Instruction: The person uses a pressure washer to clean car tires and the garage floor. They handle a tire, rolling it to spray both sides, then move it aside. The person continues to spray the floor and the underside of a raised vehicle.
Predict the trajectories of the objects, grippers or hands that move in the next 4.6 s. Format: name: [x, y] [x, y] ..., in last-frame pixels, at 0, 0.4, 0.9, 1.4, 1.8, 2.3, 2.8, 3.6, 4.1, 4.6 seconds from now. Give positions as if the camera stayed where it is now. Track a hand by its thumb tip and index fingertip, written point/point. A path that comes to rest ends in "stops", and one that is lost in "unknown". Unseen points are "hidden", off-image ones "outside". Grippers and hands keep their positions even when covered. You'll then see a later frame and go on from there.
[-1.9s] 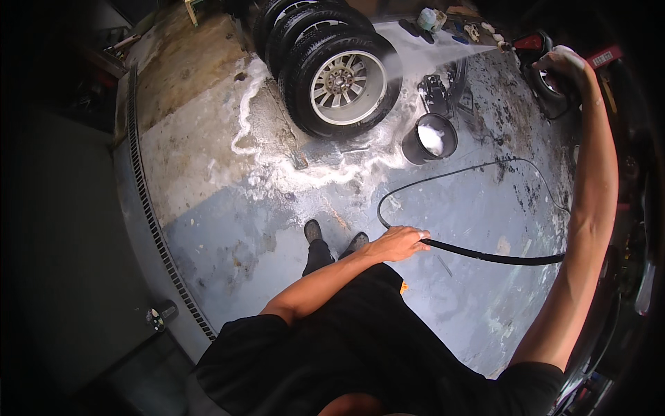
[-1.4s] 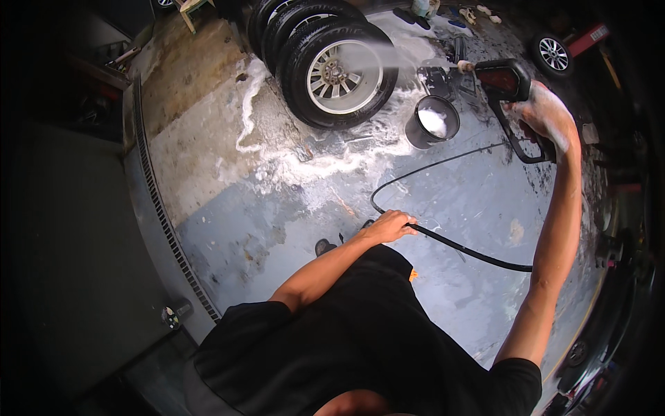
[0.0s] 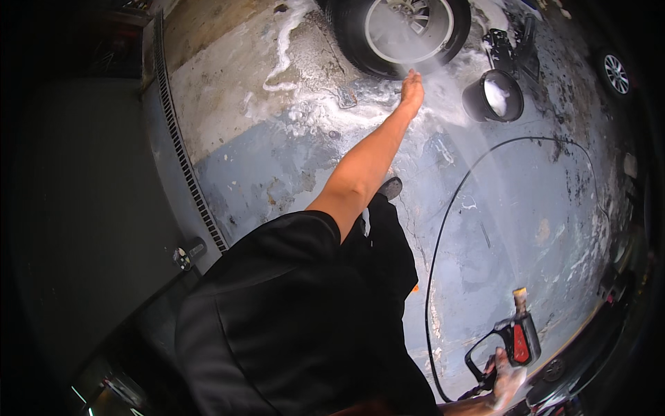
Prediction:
black and red pressure washer gun: [519, 339] [521, 296] [487, 263] [461, 285] [481, 267] [511, 263] [539, 223] [535, 225] [528, 248] [531, 247]
small purple brush: [334, 131] [334, 131] [337, 134] [356, 148] [433, 186] [476, 170] [496, 129] stops
left hand: [418, 71]/[412, 69] [375, 105]/[366, 98] [335, 142]/[328, 127] [347, 154]/[349, 145] [419, 188]/[424, 180] [461, 169]/[466, 161] [483, 126]/[484, 118] [452, 139]/[448, 133] [387, 42]/[380, 32] outside
right hand: [497, 351]/[506, 344] [487, 282]/[493, 281] [454, 255]/[459, 255] [450, 288]/[455, 283] [474, 269]/[480, 266] [507, 269]/[510, 263] [536, 227]/[537, 222] [532, 235]/[535, 227] [521, 254]/[517, 250] [509, 226]/[509, 226]

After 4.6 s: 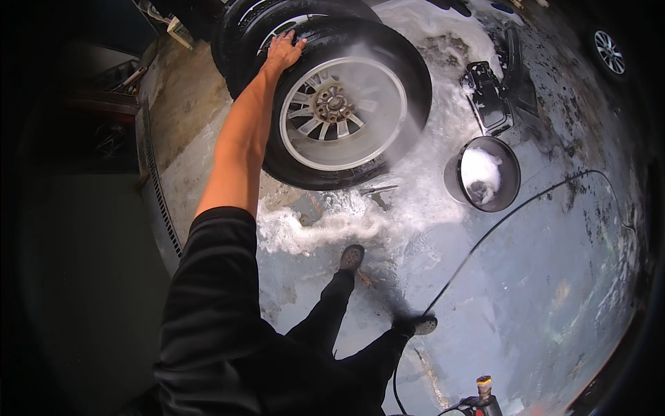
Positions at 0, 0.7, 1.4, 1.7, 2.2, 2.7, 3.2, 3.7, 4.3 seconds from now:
black tire on silver alloy wheel: [338, 104] [340, 110] [342, 133] [348, 149] [341, 155] [326, 169] [284, 195] [270, 219] [243, 236]
black and red pressure washer gun: [482, 404] outside outside outside hidden hidden hidden hidden hidden
left hand: [307, 42]/[290, 29] [317, 59]/[297, 27] [350, 139]/[325, 105] [362, 172]/[345, 143] [356, 184]/[343, 155] [318, 225]/[302, 206] [277, 193]/[256, 168] [223, 245]/[212, 231] [229, 248]/[212, 228]
right hand: [456, 385]/[464, 377] [443, 407]/[453, 400] outside outside unknown

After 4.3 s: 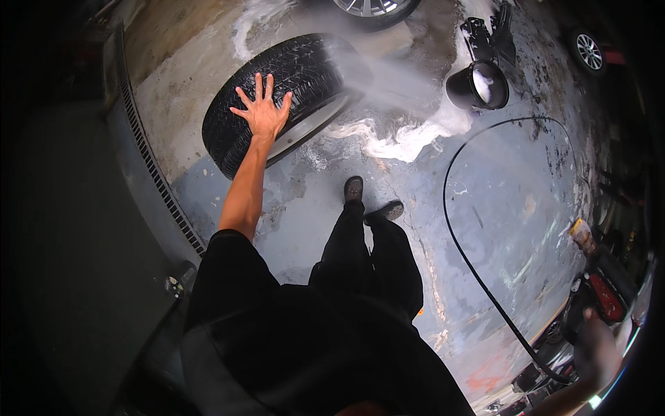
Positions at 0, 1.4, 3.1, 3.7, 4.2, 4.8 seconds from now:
black tire on silver alloy wheel: [281, 102] hidden [218, 162] [221, 158] [217, 157] [215, 156]
black and red pressure washer gun: [605, 289] [482, 384] hidden [132, 7] [121, 24] [129, 28]
black pressure washer hose: [445, 198] [445, 198] [507, 77] outside outside outside
right hand: [589, 312]/[603, 290] [449, 404]/[491, 376] unknown

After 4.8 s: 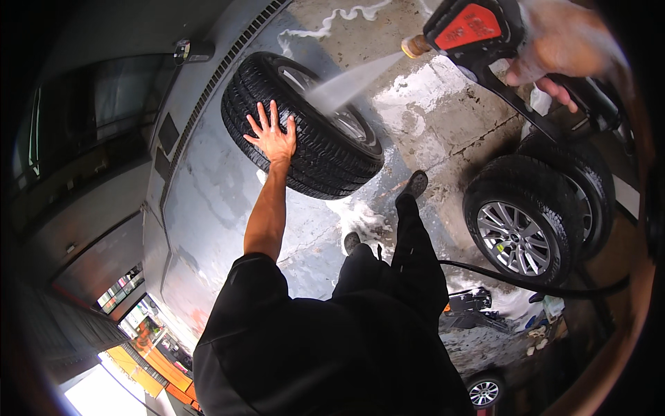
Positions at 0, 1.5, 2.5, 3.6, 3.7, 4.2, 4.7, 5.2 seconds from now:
black tire on silver alloy wheel: [302, 125] [301, 131] [311, 136] [331, 135] [330, 134] [315, 149] [310, 129] [323, 118]
black and red pressure washer gun: [476, 31] [555, 290] [375, 395] [394, 327] [397, 324] [411, 311] hidden hidden
black pressure washer hose: [514, 282] [463, 341] [362, 272] stops
left hand: [293, 117]/[275, 100] [299, 113]/[280, 96] [320, 110]/[284, 77] [299, 106]/[290, 79] [296, 109]/[285, 80] [271, 124]/[270, 94] [260, 95]/[253, 85] [306, 41]/[317, 28]
right hand: [540, 94]/[531, 82] [550, 320]/[566, 288] [364, 389]/[369, 387] [389, 319]/[385, 319] [395, 316]/[401, 315] [408, 282]/[415, 283] [372, 195]/[384, 195] [321, 196]/[323, 202]

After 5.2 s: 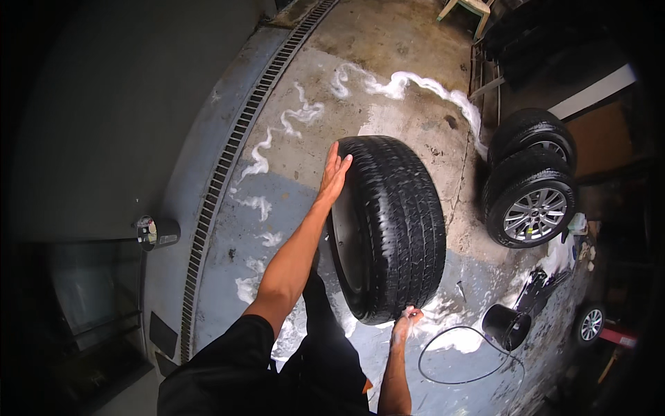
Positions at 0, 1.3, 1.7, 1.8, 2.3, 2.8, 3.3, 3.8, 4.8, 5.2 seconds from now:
black tire on silver alloy wheel: [387, 229] [423, 137] [434, 119] [435, 104] [435, 61] [430, 23] [427, 2] outside outside outside
left hand: [349, 155]/[338, 143] [429, 91]/[401, 83] [432, 51]/[410, 62] [424, 45]/[407, 58] [440, 17]/[416, 16] outside outside outside outside outside
right hand: [410, 305]/[412, 310] [480, 121]/[482, 133] [488, 130]/[486, 149] [481, 95]/[486, 118] [486, 66]/[484, 80] [472, 11]/[473, 21] outside/[458, 4] outside outside outside

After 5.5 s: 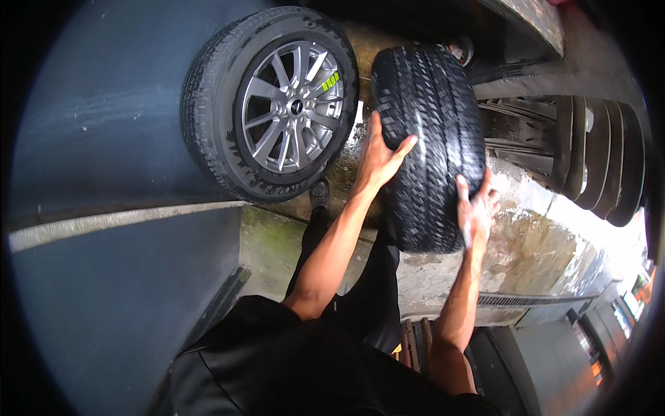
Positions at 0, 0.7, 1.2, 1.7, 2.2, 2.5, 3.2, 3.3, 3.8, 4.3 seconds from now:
black tire on silver alloy wheel: [429, 148] [367, 115] [398, 132] [446, 160] [446, 160] [446, 160] [446, 160] [446, 160] [446, 160] hidden
left hand: [414, 143]/[371, 119] [319, 105]/[297, 91] [291, 102]/[266, 93] [422, 222]/[420, 225] [562, 224]/[559, 216] [577, 218]/[574, 214] [601, 227]/[599, 226] [603, 224]/[602, 224] [636, 203]/[634, 201] [631, 182]/[628, 181]
right hand: [458, 180]/[490, 173] [307, 153]/[341, 125] [426, 234]/[439, 210] [540, 292]/[540, 290] [534, 298]/[531, 298] [595, 282]/[596, 282] [606, 270]/[605, 271] [605, 271]/[605, 271] [601, 271]/[600, 271] [627, 241]/[626, 240]

